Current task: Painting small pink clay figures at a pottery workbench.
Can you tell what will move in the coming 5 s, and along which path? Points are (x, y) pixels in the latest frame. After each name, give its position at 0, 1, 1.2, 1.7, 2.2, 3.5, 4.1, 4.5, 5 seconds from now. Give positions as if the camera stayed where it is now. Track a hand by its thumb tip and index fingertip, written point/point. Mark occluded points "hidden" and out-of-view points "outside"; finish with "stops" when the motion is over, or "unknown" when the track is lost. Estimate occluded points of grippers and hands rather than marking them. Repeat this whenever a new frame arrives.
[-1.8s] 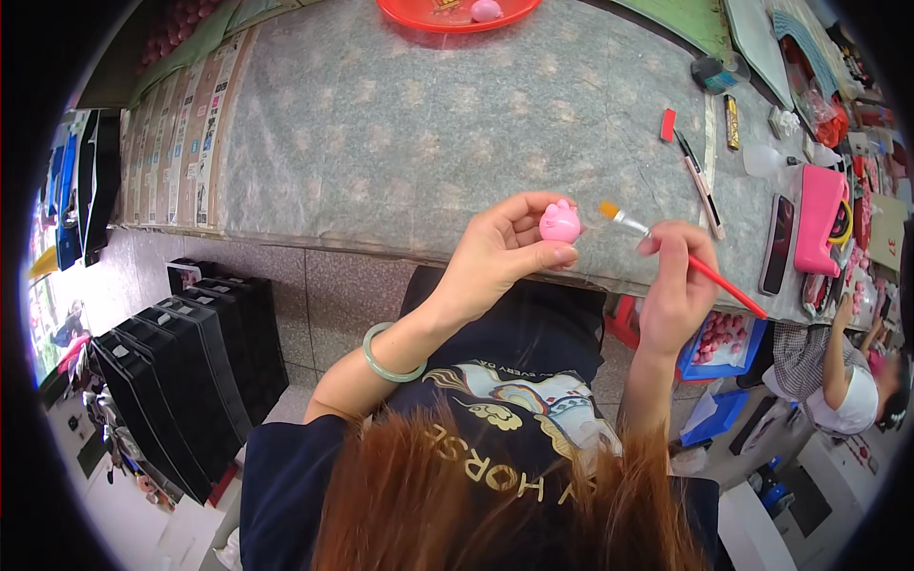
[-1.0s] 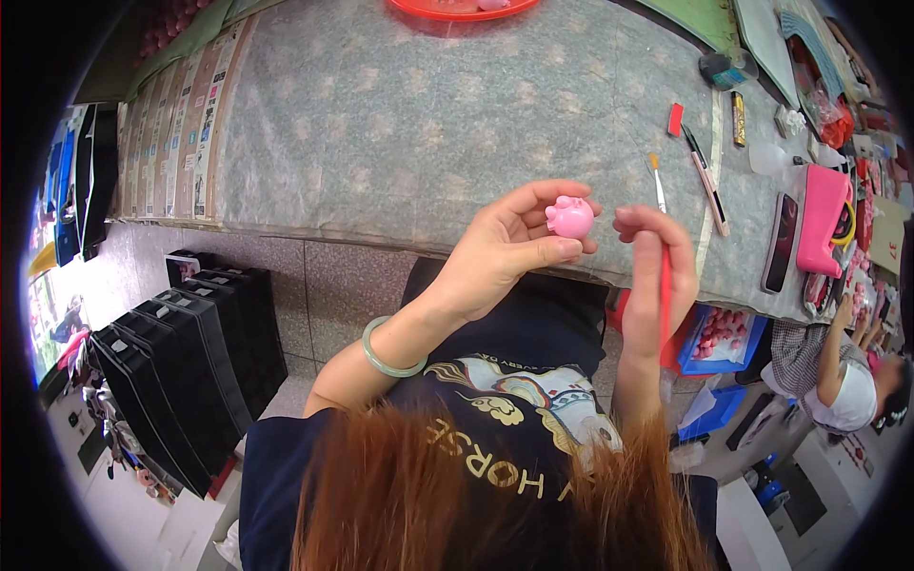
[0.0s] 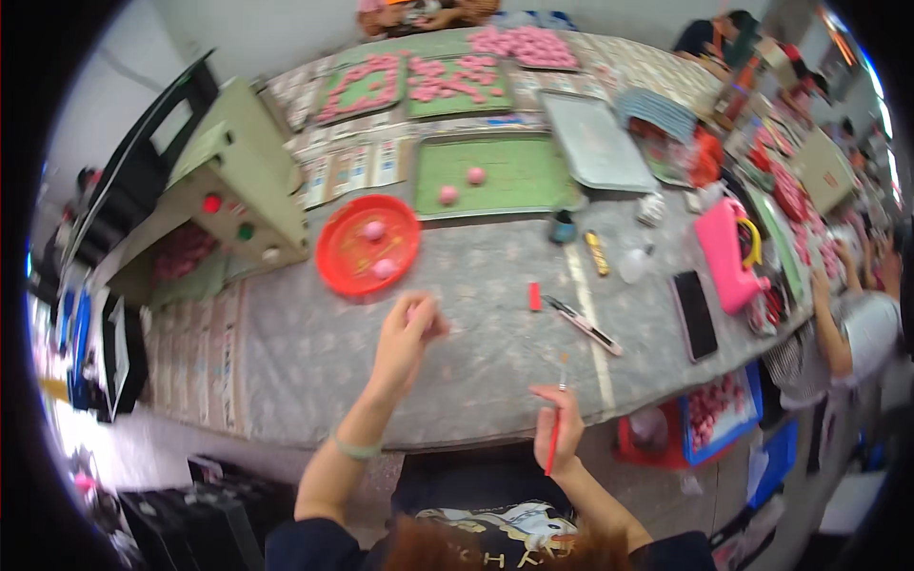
red-handled paintbrush: (557, 414) (542, 417) (541, 423) (539, 428) (540, 425) (451, 414) (458, 406) (464, 416) (482, 409)
left hand: (427, 299)/(435, 302) (446, 173)/(439, 173) (561, 177)/(556, 176) (593, 187)/(583, 185) (546, 151)/(539, 162) (580, 87)/(578, 62) (517, 84)/(514, 67) (231, 260)/(226, 249) (410, 358)/(415, 338)
right hand: (540, 407)/(541, 393) (526, 408)/(532, 401) (524, 414)/(530, 406) (521, 418)/(525, 409) (525, 415)/(528, 408) (443, 408)/(440, 398) (443, 402)/(444, 393) (451, 412)/(449, 403) (465, 394)/(460, 391)

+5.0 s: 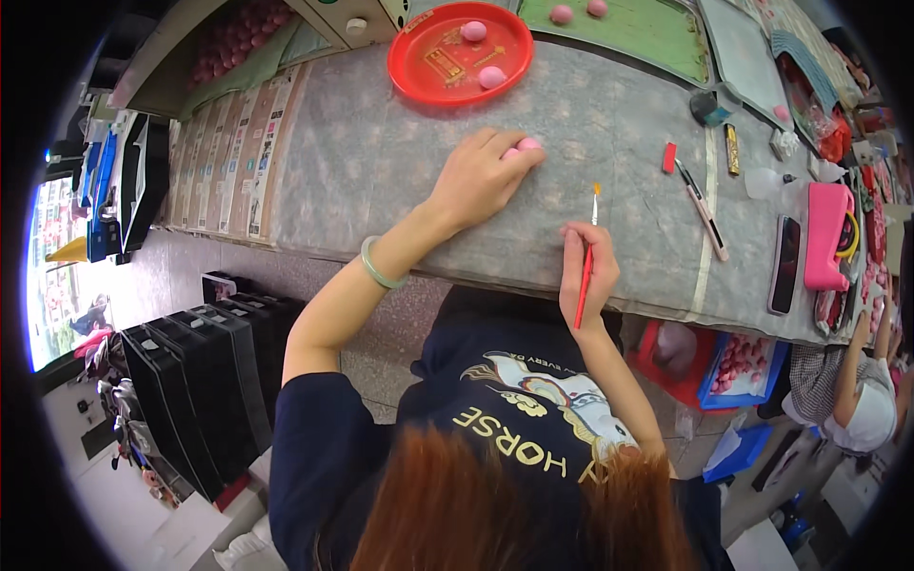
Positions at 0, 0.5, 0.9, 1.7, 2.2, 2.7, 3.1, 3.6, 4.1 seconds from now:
red-handled paintbrush: (588, 257) (604, 259) (624, 268) (642, 285) (644, 295) (643, 291) (640, 285) (637, 283) (631, 287)
pink pig figure with red snout: hidden (512, 144) (565, 235) (585, 254) (586, 261) (587, 263) (589, 268) (596, 270) (592, 276)
left hand: (520, 171)/(537, 149) (523, 164)/(516, 108) (563, 261)/(556, 197) (570, 272)/(582, 230) (567, 277)/(575, 226) (579, 292)/(570, 206) (582, 297)/(559, 196) (586, 295)/(588, 251) (595, 307)/(593, 242)
right hand: (575, 234)/(570, 228) (589, 236)/(589, 224) (581, 258)/(598, 226) (583, 281)/(625, 245) (575, 290)/(631, 261) (589, 294)/(634, 253) (589, 293)/(629, 245) (626, 273)/(616, 248) (627, 270)/(596, 250)

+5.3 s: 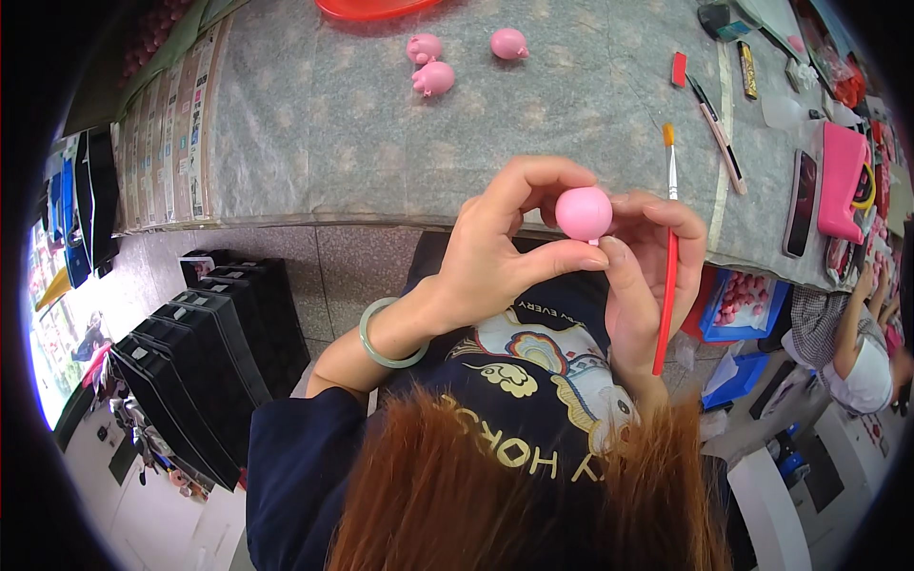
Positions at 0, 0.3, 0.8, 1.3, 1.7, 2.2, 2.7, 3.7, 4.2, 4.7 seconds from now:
red-handled paintbrush: (673, 250) (689, 254) (700, 253) (710, 159) (694, 79) (643, 175) (640, 178) (701, 176) (667, 158) (650, 187)
small red sanding pad: (678, 69) (678, 69) (678, 69) (678, 69) (670, 60) (573, 162) (585, 152) (633, 98) stops
pink pig figure with red snout: (584, 213) (587, 212) (552, 203) (535, 183) (550, 169) stops
left hand: (591, 259)/(578, 177) (594, 260)/(590, 174) (551, 174)/(584, 168) (538, 171)/(558, 161) (570, 189)/(562, 145) (569, 192)/(560, 155) (574, 198)/(566, 159) (568, 193)/(562, 154) stops
right hand: (605, 248)/(649, 202) (661, 240)/(672, 195) (689, 229)/(668, 191) (692, 117)/(700, 113) (675, 67)/(690, 67) (593, 155)/(619, 146) (586, 153)/(612, 158) (675, 143)/(666, 126) (608, 157)/(595, 160) (591, 166)/(585, 168)

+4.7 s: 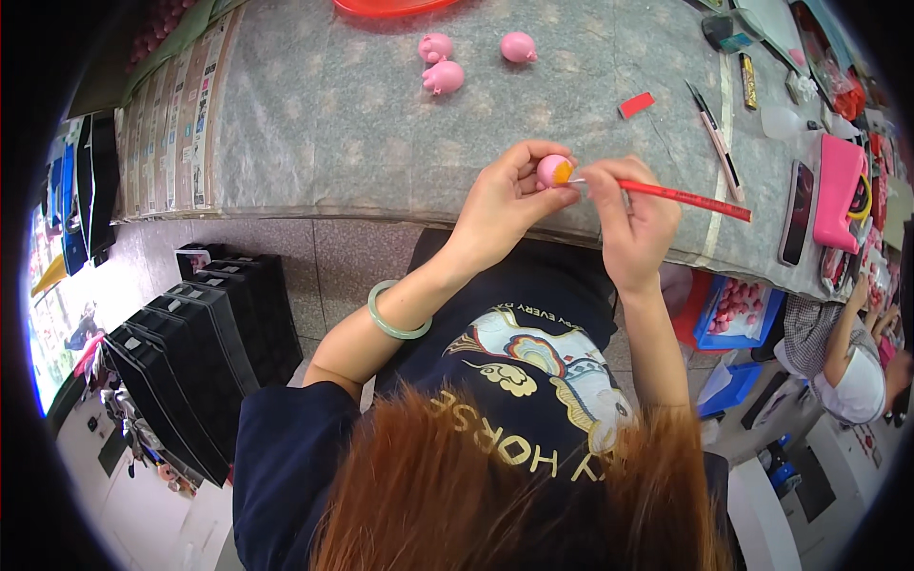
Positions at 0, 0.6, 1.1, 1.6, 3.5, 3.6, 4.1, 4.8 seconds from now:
red-handled paintbrush: (651, 190) (662, 175) (668, 190) (653, 236) (718, 198) (688, 217) (665, 271) (647, 270)
pink craft knife: (718, 141) (718, 141) (718, 141) (718, 141) (708, 160) (665, 185) (629, 229) (610, 224)
pink pig figure with red snout: (554, 171) (553, 171) (560, 180) (576, 200) (542, 176) (541, 173) (551, 187) (537, 188)
left hand: (571, 193)/(565, 157) (570, 197)/(568, 155) (575, 209)/(559, 152) (594, 232)/(584, 175) (557, 190)/(561, 146) (545, 176)/(560, 137) (572, 219)/(570, 150) (570, 210)/(563, 159)
right hand: (595, 169)/(588, 170) (611, 158)/(604, 154) (629, 169)/(616, 157) (621, 199)/(611, 176) (709, 170)/(720, 143) (660, 192)/(656, 153) (631, 234)/(622, 196) (608, 231)/(608, 199)

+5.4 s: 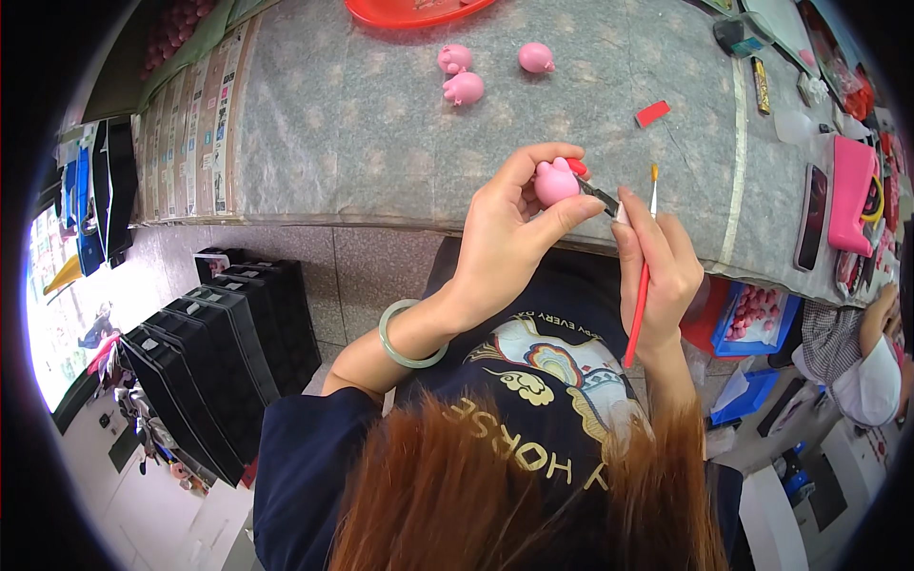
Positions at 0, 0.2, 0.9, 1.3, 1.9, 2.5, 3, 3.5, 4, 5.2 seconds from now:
pink pig figure with red snout: (557, 181) (556, 183) (557, 191) (560, 185) (570, 194) (565, 200) (573, 200) (571, 197) (574, 200) (568, 204)
left hand: (590, 204)/(576, 154) (592, 205)/(577, 155) (589, 215)/(578, 161) (593, 208)/(581, 153) (594, 224)/(587, 164) (588, 229)/(584, 173) (593, 228)/(593, 174) (596, 229)/(585, 167) (600, 229)/(591, 172) (590, 233)/(583, 173)
right hand: (622, 225)/(627, 194) (624, 225)/(628, 194) (622, 229)/(617, 202) (616, 227)/(624, 196) (621, 229)/(621, 193) (612, 237)/(615, 205) (624, 237)/(615, 213) (613, 228)/(617, 205) (611, 230)/(616, 209) (610, 219)/(603, 202)

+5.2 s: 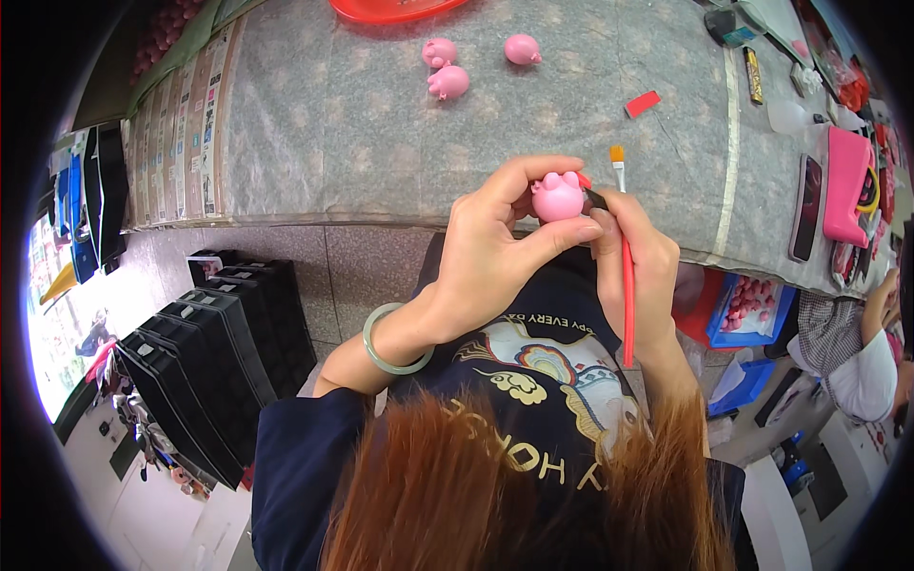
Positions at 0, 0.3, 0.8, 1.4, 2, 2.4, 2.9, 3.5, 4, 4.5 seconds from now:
red-handled paintbrush: (627, 256) (624, 258) (619, 255) (652, 245) (649, 251) (618, 253) (613, 257) (648, 252) (618, 260) (632, 255)
pink craft knife: (600, 206) (595, 208) (590, 210) (621, 226) (617, 234) (597, 202) (592, 206) (604, 207) (595, 207) (589, 213)
pink pig figure with red snout: (557, 197) (553, 199) (552, 200) (542, 178) (531, 175) (545, 190) (544, 195) (549, 200) (551, 202) (547, 207)
left hand: (580, 226)/(572, 165) (574, 227)/(567, 170) (572, 223)/(566, 170) (565, 201)/(559, 148) (556, 199)/(548, 143) (576, 222)/(561, 156) (574, 228)/(559, 164) (577, 231)/(565, 166) (579, 236)/(560, 165) (569, 237)/(559, 174)
right hand: (600, 212)/(593, 194) (593, 214)/(583, 200) (584, 218)/(576, 203) (617, 211)/(598, 187) (603, 229)/(585, 190) (593, 208)/(594, 191) (580, 213)/(590, 206) (600, 215)/(592, 222) (594, 215)/(592, 206) (593, 217)/(584, 225)

